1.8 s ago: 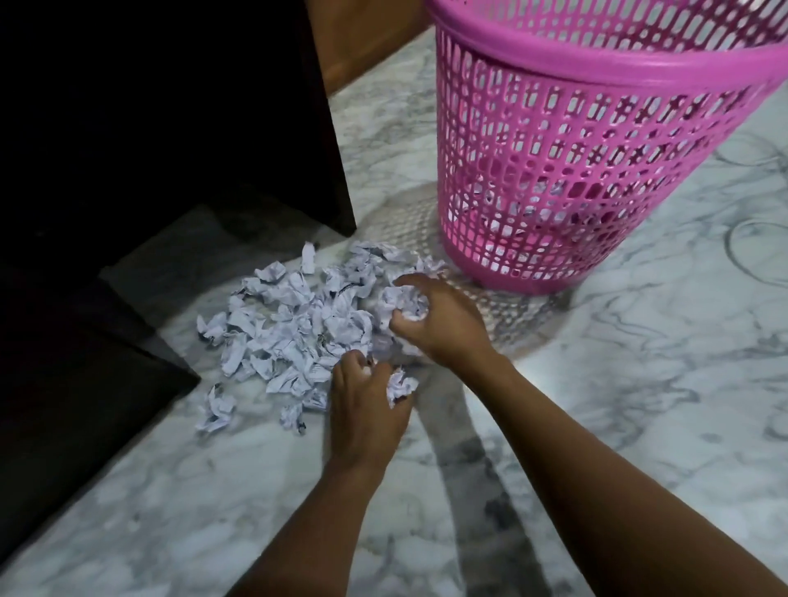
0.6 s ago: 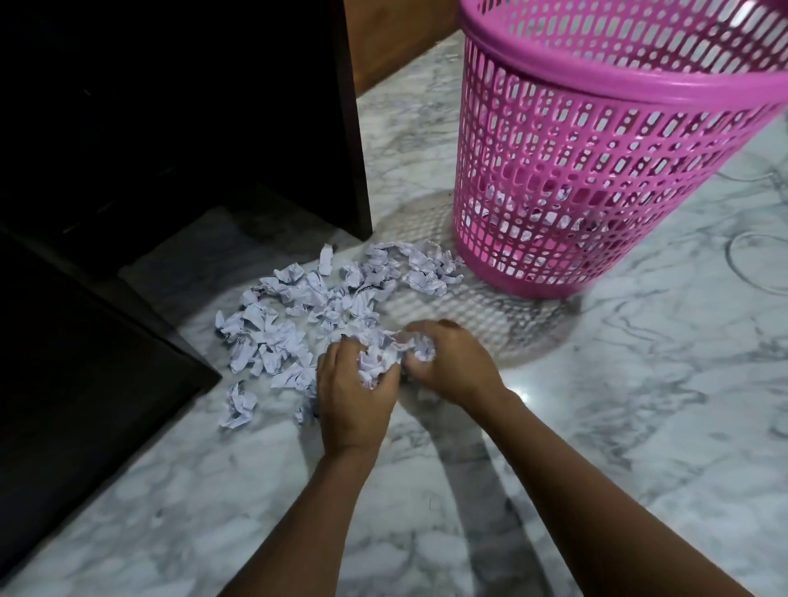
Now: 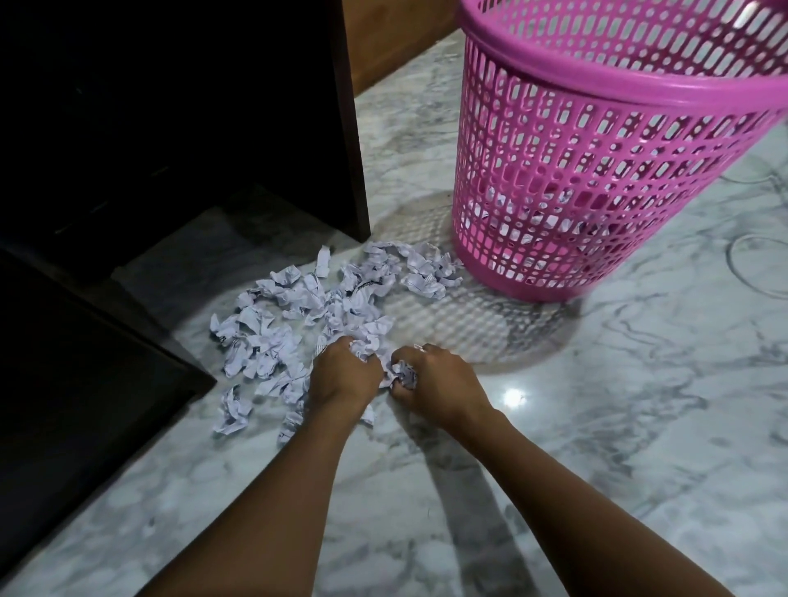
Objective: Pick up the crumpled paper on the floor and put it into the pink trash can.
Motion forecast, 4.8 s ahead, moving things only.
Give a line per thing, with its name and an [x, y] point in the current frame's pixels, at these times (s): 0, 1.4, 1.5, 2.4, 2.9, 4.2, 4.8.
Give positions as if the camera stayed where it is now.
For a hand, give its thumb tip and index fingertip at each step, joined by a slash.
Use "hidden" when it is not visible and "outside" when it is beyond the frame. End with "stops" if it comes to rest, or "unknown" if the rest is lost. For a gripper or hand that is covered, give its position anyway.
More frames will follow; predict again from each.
bunch of crumpled white paper: [379, 366] outside outside hidden hidden hidden hidden
left hand: [371, 350]/[362, 343] outside outside [365, 264]/[339, 233] [329, 399]/[261, 338] [313, 364]/[294, 377] [318, 394]/[306, 405]
right hand: [392, 382]/[389, 359] outside outside [409, 239]/[397, 212] [354, 396]/[372, 354] [372, 395]/[381, 386] [399, 367]/[394, 378]

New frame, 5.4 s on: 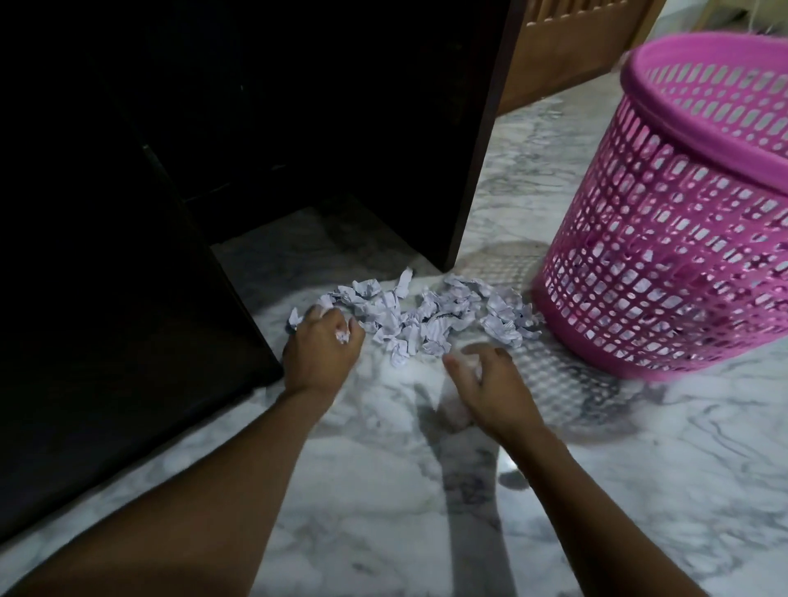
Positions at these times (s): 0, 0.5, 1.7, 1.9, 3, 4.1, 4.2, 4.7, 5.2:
bunch of crumpled white paper: [369, 318] [377, 297] [408, 323] [410, 327] [411, 301] outside outside hidden hidden
left hand: [352, 319]/[342, 339] [365, 309]/[348, 311] [313, 292]/[295, 289] [317, 309]/[296, 300] [364, 316]/[354, 314] outside outside outside/[782, 111] outside/[757, 202]
right hand: [447, 353]/[460, 352] [373, 332]/[406, 304] [405, 346]/[404, 325] [401, 344]/[400, 329] [421, 349]/[418, 331] outside outside outside outside

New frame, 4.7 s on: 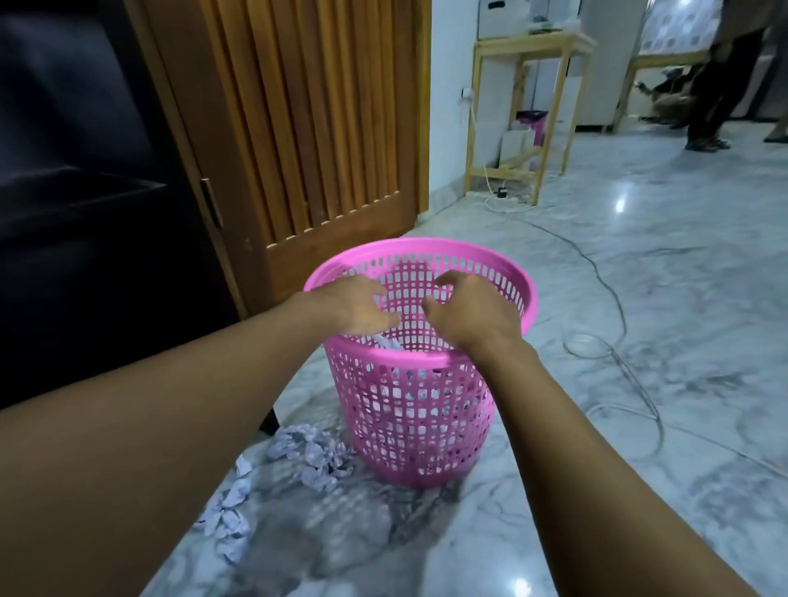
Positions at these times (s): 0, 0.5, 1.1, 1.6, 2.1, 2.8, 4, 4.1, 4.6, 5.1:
bunch of crumpled white paper: [311, 457] [311, 457] [311, 457] [311, 457] [311, 457] [298, 458] [272, 472] [272, 473] [321, 454] [322, 464]
left hand: [402, 312]/[389, 294] [370, 349]/[357, 363] [300, 483]/[297, 443] [302, 574]/[280, 517] [265, 517]/[256, 520] [219, 458]/[222, 464] [244, 488]/[244, 487] [240, 489]/[240, 489] [273, 457]/[269, 435] [266, 475]/[260, 491]
right hand: [422, 294]/[437, 280] [386, 374]/[400, 345] [358, 566]/[371, 531] outside [309, 531]/[321, 516] [310, 521]/[311, 545] [289, 433]/[320, 426] [303, 428]/[328, 419] unknown

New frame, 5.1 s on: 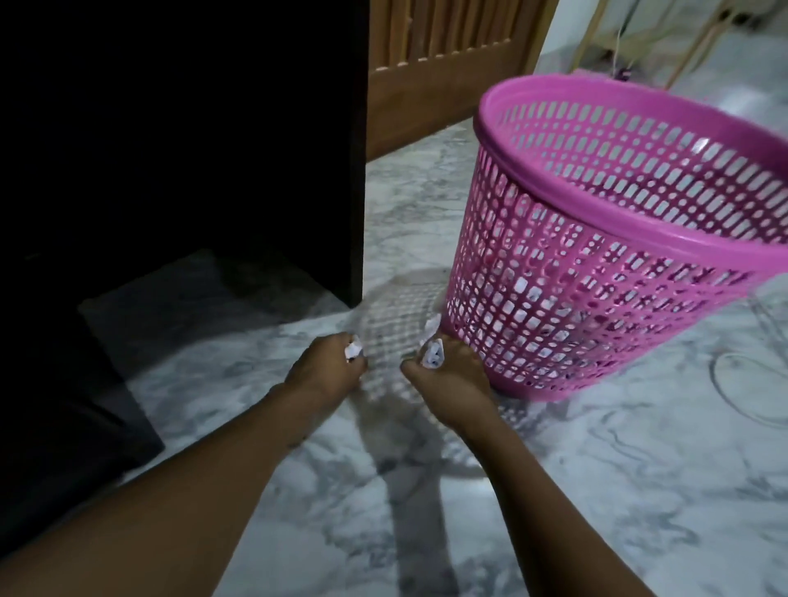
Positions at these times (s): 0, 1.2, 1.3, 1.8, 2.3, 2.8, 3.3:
bunch of crumpled white paper: [431, 353] [631, 239] [631, 239] hidden hidden hidden hidden
left hand: [359, 350]/[352, 366] [639, 201]/[572, 210] [616, 195]/[559, 213] [357, 354]/[316, 339] [321, 394]/[318, 404] [613, 19]/[598, 27] [492, 175]/[501, 157]
right hand: [406, 360]/[425, 372] [725, 167]/[712, 169] [716, 160]/[694, 174] [559, 205]/[556, 186] [553, 209]/[550, 184] [577, 216]/[559, 214] [757, 206]/outside

